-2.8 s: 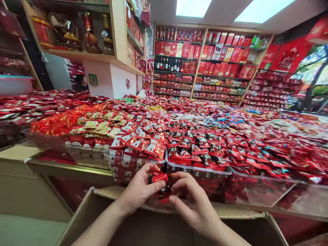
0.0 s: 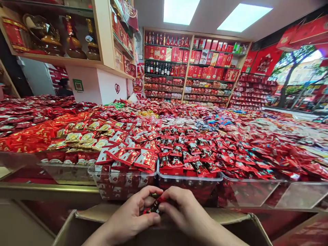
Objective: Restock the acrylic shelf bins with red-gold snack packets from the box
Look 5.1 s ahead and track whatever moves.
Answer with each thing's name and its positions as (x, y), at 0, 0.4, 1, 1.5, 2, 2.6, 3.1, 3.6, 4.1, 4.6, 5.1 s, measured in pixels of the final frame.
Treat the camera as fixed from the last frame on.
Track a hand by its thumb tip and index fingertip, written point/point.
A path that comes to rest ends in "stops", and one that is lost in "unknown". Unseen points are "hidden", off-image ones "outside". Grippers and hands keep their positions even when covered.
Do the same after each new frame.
red and black snack packet: (155, 206) (163, 200) (171, 191) (182, 122) hidden hidden hidden hidden hidden hidden hidden
red and black snack packet: hidden hidden hidden hidden hidden outside outside outside outside (185, 202) (183, 199)
red and black snack packet: hidden hidden hidden hidden hidden outside outside outside outside (167, 210) (164, 210)
left hand: (161, 215)/(164, 194) (161, 199)/(165, 192) (152, 189)/(158, 200) (155, 195)/(156, 202) (153, 194)/(154, 201) outside outside outside outside/(190, 233) (180, 199)/(177, 193) (174, 195)/(174, 196)
right hand: (162, 204)/(162, 207) (171, 194)/(172, 204) (181, 193)/(177, 188) (184, 117)/(182, 118) (179, 121)/(178, 121) outside outside outside outside (189, 201)/(188, 190) (187, 201)/(187, 197)

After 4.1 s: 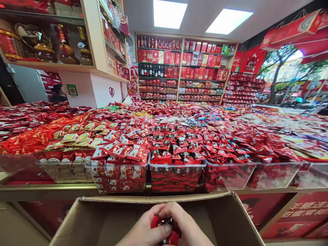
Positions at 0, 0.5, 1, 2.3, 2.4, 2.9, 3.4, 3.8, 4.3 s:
red and black snack packet: (169, 229) (171, 186) (171, 185) (171, 188) (173, 186) (183, 124) (173, 128) (175, 126) hidden
red and black snack packet: (157, 223) (156, 194) (154, 195) (153, 202) (153, 199) (152, 198) (150, 199) (149, 198) (148, 196)
left hand: (173, 229)/(176, 212) (166, 184)/(165, 182) (162, 182)/(163, 184) (163, 188)/(162, 193) (162, 184)/(163, 191) (163, 188)/(162, 190) (161, 189)/(161, 190) stops
right hand: outside/(159, 224) (174, 185)/(174, 177) (173, 186)/(174, 184) (174, 191)/(175, 194) (178, 189)/(179, 189) (186, 121)/(187, 118) (172, 124)/(171, 124) (175, 124)/(175, 120) (188, 129)/(187, 127)

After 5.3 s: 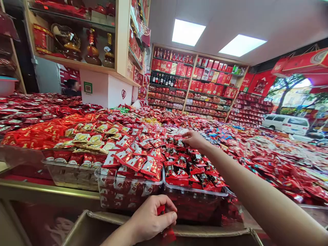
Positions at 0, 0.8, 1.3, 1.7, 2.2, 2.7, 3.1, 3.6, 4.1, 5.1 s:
red and black snack packet: hidden hidden hidden hidden (191, 133) (201, 140) (195, 135) hidden hidden hidden
red and black snack packet: (166, 226) (166, 226) (169, 223) (171, 223) (169, 223) (170, 225) (168, 223) (169, 224) (170, 223) (179, 220)
left hand: (178, 215)/(176, 213) (178, 216)/(175, 214) (174, 219)/(176, 212) (180, 219)/(177, 213) (178, 218)/(176, 214) (178, 219)/(176, 215) (177, 219)/(176, 214) (176, 219)/(176, 213) (173, 223)/(176, 215) (182, 219)/(181, 206)
right hand: (182, 141)/(181, 138) (187, 134)/(188, 137) (193, 147)/(193, 147) (189, 137)/(191, 137) (195, 131)/(194, 132) (203, 138)/(203, 139) (195, 130)/(193, 130) (206, 137)/(204, 138) (204, 138)/(205, 139) (186, 217)/(186, 218)

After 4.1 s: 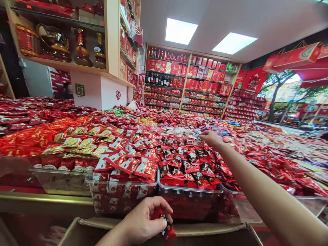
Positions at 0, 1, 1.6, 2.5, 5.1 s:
red and black snack packet: (165, 226) (175, 222) (178, 221) (188, 208) hidden
left hand: (168, 225)/(171, 216) (177, 220)/(176, 206) (173, 207)/(176, 203) (175, 228)/(170, 223) (162, 203)/(177, 207)
right hand: (199, 136)/(199, 137) (181, 217)/(182, 218) (185, 221)/(187, 220) (199, 204)/(201, 202) unknown

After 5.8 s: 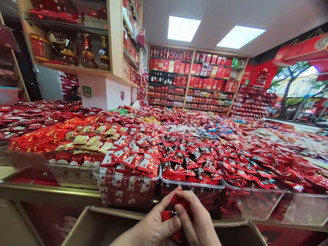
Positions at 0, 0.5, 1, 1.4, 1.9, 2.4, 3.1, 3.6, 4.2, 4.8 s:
red and black snack packet: (179, 210) (179, 208) (175, 207) (175, 210) (193, 192) (205, 151) hidden hidden hidden hidden
red and black snack packet: hidden hidden hidden hidden (166, 206) (166, 204) (169, 208) (171, 209) (180, 214) (181, 220)
red and black snack packet: (169, 215) (168, 195) (167, 192) (163, 191) (161, 195) (160, 194) (163, 196) (167, 198) (166, 197) (167, 203)
red and black snack packet: hidden (169, 223) (164, 219) (159, 218) (158, 223) (157, 220) (160, 223) (164, 225) (163, 220) (161, 220)
left hand: (177, 220)/(179, 190) (175, 205)/(176, 190) (172, 205)/(174, 188) (170, 209)/(171, 189) (168, 209)/(170, 191) (167, 209)/(169, 191) (167, 214)/(171, 191) (172, 216)/(177, 197) (170, 204)/(176, 198) (173, 210)/(175, 203)
right hand: (178, 208)/(175, 195) (182, 197)/(181, 196) (180, 202)/(182, 207) (180, 208)/(185, 211) (201, 190)/(205, 193) (208, 151)/(212, 154) (180, 214)/(176, 205) (179, 211)/(178, 217) (191, 224)/(185, 221) (180, 228)/(182, 226)

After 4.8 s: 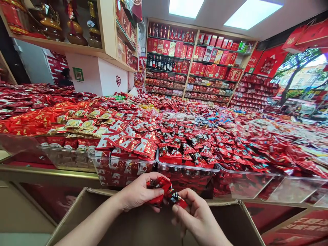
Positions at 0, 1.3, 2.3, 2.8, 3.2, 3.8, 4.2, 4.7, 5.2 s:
red and black snack packet: (175, 199) (180, 120) hidden hidden hidden hidden hidden hidden hidden
red and black snack packet: (161, 184) (155, 180) (169, 182) (172, 186) (171, 187) (173, 120) (160, 121) hidden hidden
red and black snack packet: (155, 199) (152, 197) (156, 205) (158, 201) (158, 206) (160, 201) (156, 200) (157, 198) (168, 196)
left hand: (168, 190)/(170, 184) (162, 185)/(163, 183) (163, 183)/(169, 196) (166, 192)/(168, 181) (165, 199)/(166, 186) (164, 196)/(165, 190) (162, 195)/(164, 188) (160, 190)/(159, 189) (167, 185)/(165, 184)
right hand: (174, 205)/(176, 204) (180, 118)/(177, 117) (175, 178)/(174, 183) (182, 180)/(174, 175) (177, 188)/(178, 175) (175, 117)/(171, 111) (162, 120)/(157, 118) (166, 135)/(163, 134) (171, 193)/(174, 189)

